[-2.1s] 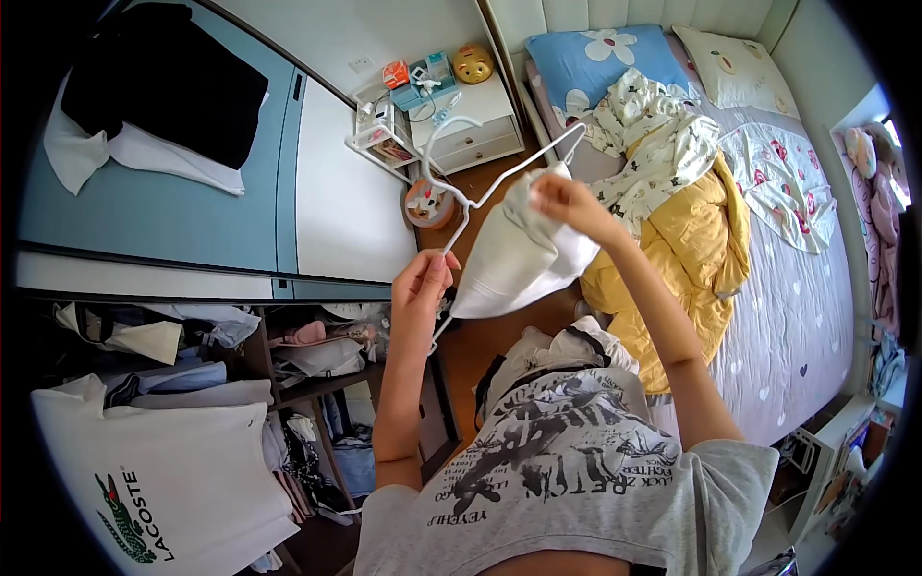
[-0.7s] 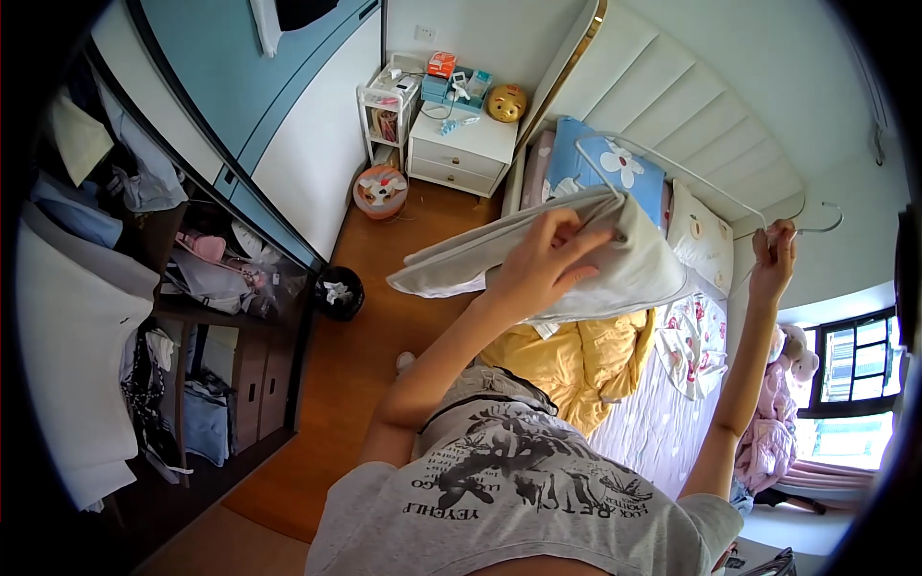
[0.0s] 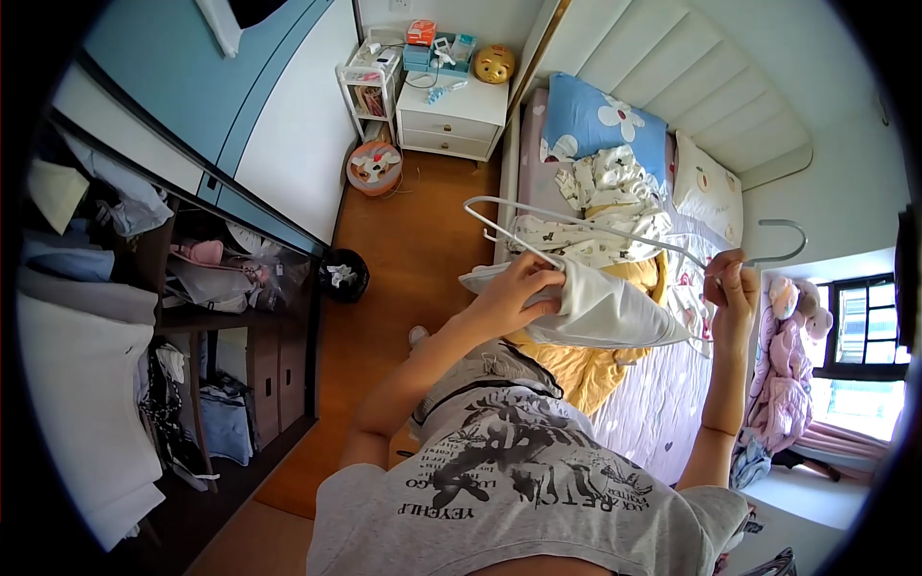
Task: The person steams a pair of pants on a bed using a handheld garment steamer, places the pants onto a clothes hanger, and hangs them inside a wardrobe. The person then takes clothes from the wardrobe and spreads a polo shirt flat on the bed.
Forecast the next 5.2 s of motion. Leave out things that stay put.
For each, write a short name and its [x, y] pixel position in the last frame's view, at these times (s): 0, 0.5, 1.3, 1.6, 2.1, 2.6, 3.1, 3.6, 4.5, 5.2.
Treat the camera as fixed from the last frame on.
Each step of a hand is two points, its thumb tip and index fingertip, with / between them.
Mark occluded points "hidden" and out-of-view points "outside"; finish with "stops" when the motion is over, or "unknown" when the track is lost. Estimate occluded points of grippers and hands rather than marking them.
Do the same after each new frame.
white pants: [598, 307] [592, 322] [545, 317] [510, 307] [492, 321] [495, 324] [483, 314] [494, 320] [496, 307] [529, 300]
white clothes hanger: [712, 269] [684, 283] [613, 280] [559, 300] [526, 329] [489, 374] [494, 350] [519, 312] [484, 322] [572, 235]
left hand: [554, 306]/[565, 281] [550, 315]/[554, 295] [511, 296]/[499, 284] [468, 310]/[446, 302] [443, 329]/[430, 326] [439, 329]/[431, 328] [440, 330]/[431, 327] [438, 326]/[439, 330] [459, 327]/[453, 328] [452, 310]/[444, 307]
right hand: [735, 261]/[712, 276] [704, 275]/[684, 291] [621, 285]/[611, 292] [565, 303]/[561, 317] [530, 335]/[527, 337] [491, 384]/[492, 382] [498, 353]/[497, 356] [519, 315]/[518, 328] [489, 336]/[489, 334] [573, 238]/[564, 251]

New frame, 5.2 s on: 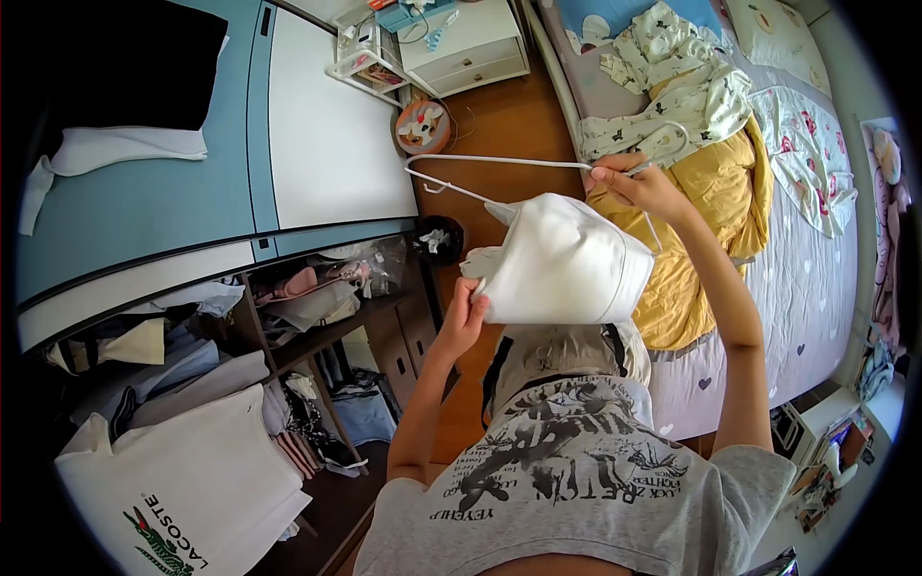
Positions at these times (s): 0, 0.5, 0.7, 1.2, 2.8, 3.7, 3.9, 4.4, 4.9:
white pants: [565, 264] [608, 241] [622, 249] [561, 246] [644, 9] [513, 296] [505, 292] [440, 272] [527, 238]
white clothes hanger: [594, 167] [631, 115] [640, 112] [618, 139] hidden hidden [476, 44] outside outside
left hand: [485, 295]/[482, 291] [509, 252]/[502, 233] [529, 230]/[518, 218] [487, 199]/[477, 198] [535, 160]/[508, 79] [392, 199]/[429, 167] [407, 245]/[437, 211] [392, 259]/[398, 229] [389, 163]/[421, 164]
right hand: [594, 173]/[592, 190] [647, 122]/[643, 165] [650, 124]/[643, 154] [626, 143]/[611, 169] unknown

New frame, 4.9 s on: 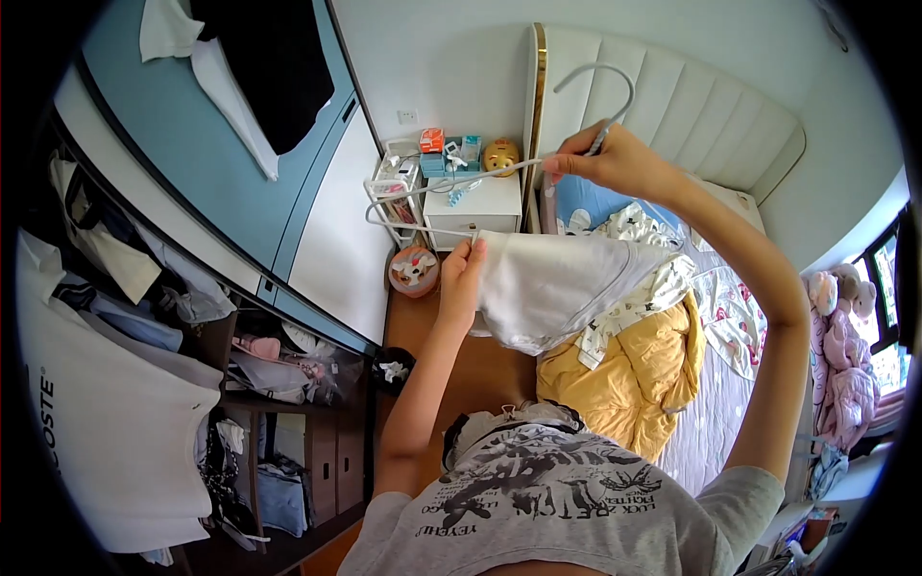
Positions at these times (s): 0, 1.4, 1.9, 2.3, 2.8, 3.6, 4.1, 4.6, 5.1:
white pants: [555, 285] [537, 195] [480, 214] [406, 334] [348, 370] [242, 349] [165, 297] [103, 271] [130, 294]
white clothes hanger: [555, 160] [486, 40] outside [275, 211] [208, 331] [121, 261] [53, 195] hidden hidden
light blue polo shirt with navy collar: [130, 323] [130, 323] [130, 323] [130, 323] [130, 323] [130, 323] [130, 323] [130, 323] [67, 287]
cream shirt with dark trim: [112, 256] [112, 256] [112, 256] [112, 256] [112, 256] [84, 219] [84, 216] stops
left hand: [478, 240]/[490, 250] [482, 276]/[448, 227] [453, 319]/[425, 280] outside [258, 460]/[213, 412] [127, 262]/[125, 255] [59, 188]/[62, 189] unknown
right hand: [546, 166]/[557, 176] outside outside [243, 172]/[249, 181] [197, 323]/[201, 307] [137, 277]/[127, 275] [142, 267]/[126, 263] [143, 264]/[129, 261] [146, 268]/[137, 265]

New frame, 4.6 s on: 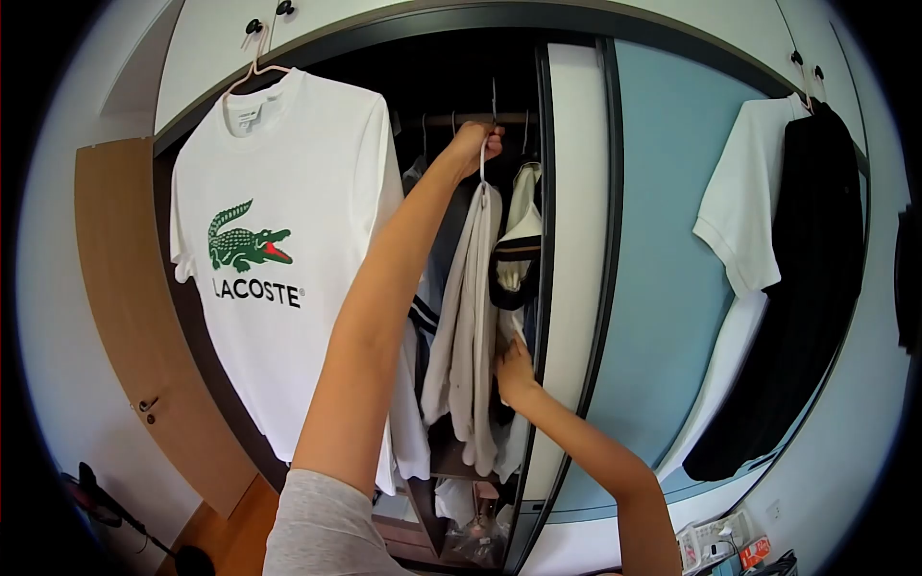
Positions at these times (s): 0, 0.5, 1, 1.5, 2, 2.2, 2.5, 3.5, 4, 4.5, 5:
white pants: [465, 331] [464, 361] stops
light blue polo shirt with navy collar: [436, 266] [434, 276] [450, 263] [381, 422] [268, 568] outside outside outside outside stops
pink clothes hanger: [454, 130] [450, 152] [437, 129] [351, 315] [182, 493] [267, 525] outside outside outside hidden outside
cream shirt with dark trim: [519, 252] [518, 262] [520, 261] [520, 273] [525, 297] [522, 323] stops
left hand: [494, 128]/[496, 130] [475, 173]/[460, 172] [448, 161]/[443, 163] [332, 447]/[334, 432] outside outside outside outside outside outside outside
right hand: [501, 373]/[500, 349] [499, 379]/[500, 362] [498, 382]/[499, 367] [496, 380]/[493, 372] [489, 374]/[483, 365] [363, 499]/[353, 488] outside outside unknown

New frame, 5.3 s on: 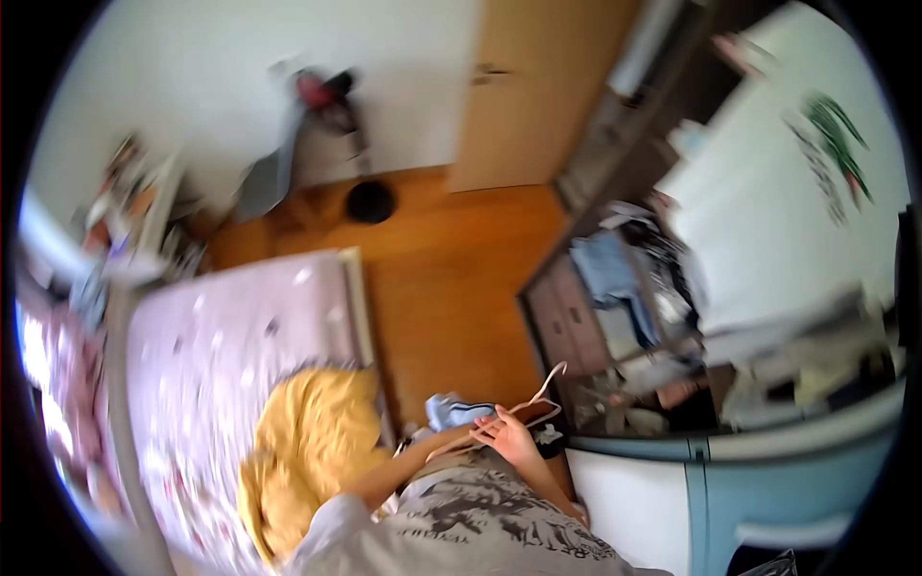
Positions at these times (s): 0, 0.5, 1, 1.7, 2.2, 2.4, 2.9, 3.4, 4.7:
light blue polo shirt with navy collar: [454, 413] [380, 460] [418, 421] [519, 413] [631, 302] [668, 163] [730, 50] [738, 92] [744, 115]
pink clothes hanger: [511, 412] [374, 415] hidden hidden hidden hidden hidden hidden hidden
white Lacoste T-shirt: [785, 202] [785, 202] [785, 202] [785, 202] [785, 202] [785, 202] [844, 163] [833, 131] [822, 127]
left hand: [482, 431]/[482, 425] [410, 436]/[411, 432] [433, 418]/[433, 421] [525, 405]/[520, 402] [698, 145]/[685, 165] [736, 54]/[744, 60] unknown
right hand: [502, 415]/[498, 412] [363, 452]/[347, 438] [464, 411]/[467, 390] [522, 426]/[531, 393] [826, 370]/[836, 353] unknown

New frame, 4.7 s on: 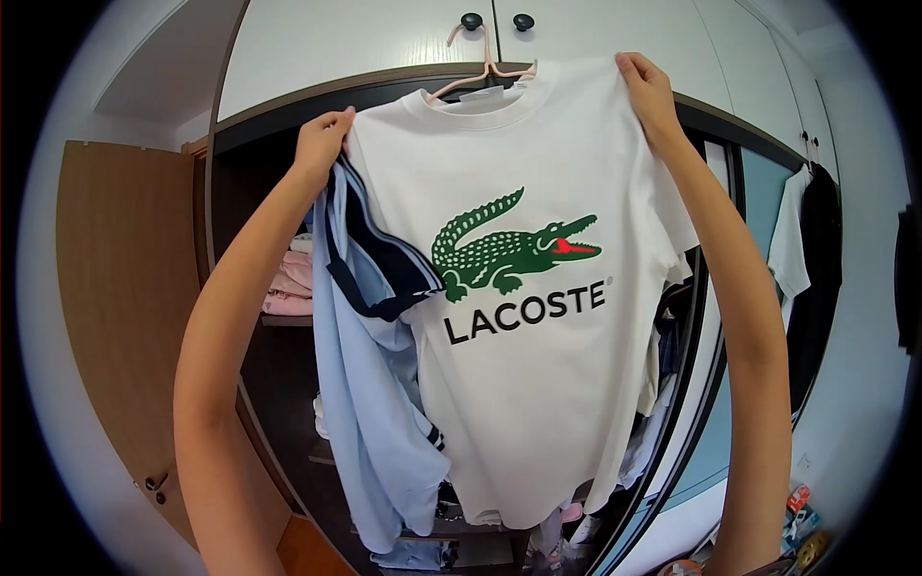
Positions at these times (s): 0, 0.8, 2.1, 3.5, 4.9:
light blue polo shirt with navy collar: [375, 367] [373, 354] [386, 363] [311, 433] hidden
white Lacoste T-shirt: [526, 295] [515, 302] [543, 299] [541, 300] [852, 290]
left hand: [356, 108]/[360, 127] [417, 72]/[404, 89] [413, 85]/[405, 95] [284, 255]/[284, 264] [662, 537]/[658, 533]
right hand: [620, 60]/[612, 70] [576, 71]/[576, 86] [580, 62]/[586, 60] [715, 203]/[716, 205] [882, 334]/[870, 348]

